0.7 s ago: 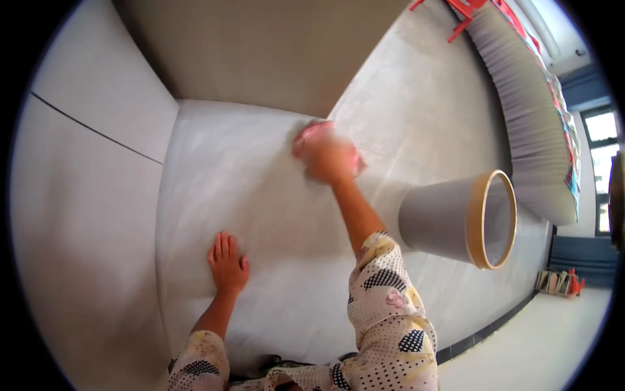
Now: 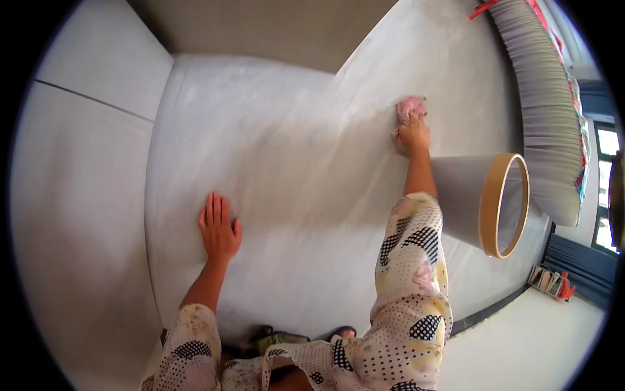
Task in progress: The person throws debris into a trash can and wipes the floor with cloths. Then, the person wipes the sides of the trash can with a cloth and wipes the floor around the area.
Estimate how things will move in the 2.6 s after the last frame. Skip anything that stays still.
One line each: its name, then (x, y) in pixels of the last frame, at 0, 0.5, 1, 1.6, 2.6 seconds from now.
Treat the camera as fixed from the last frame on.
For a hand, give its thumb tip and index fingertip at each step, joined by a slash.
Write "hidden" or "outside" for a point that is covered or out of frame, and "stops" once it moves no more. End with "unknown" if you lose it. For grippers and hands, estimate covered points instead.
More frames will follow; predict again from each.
pink cloth: (410, 115) (310, 263) (311, 292) (311, 292) (249, 137)
right hand: (403, 129)/(408, 114) (319, 284)/(310, 266) (504, 260)/(491, 245) (329, 250)/(328, 223) (247, 151)/(235, 136)

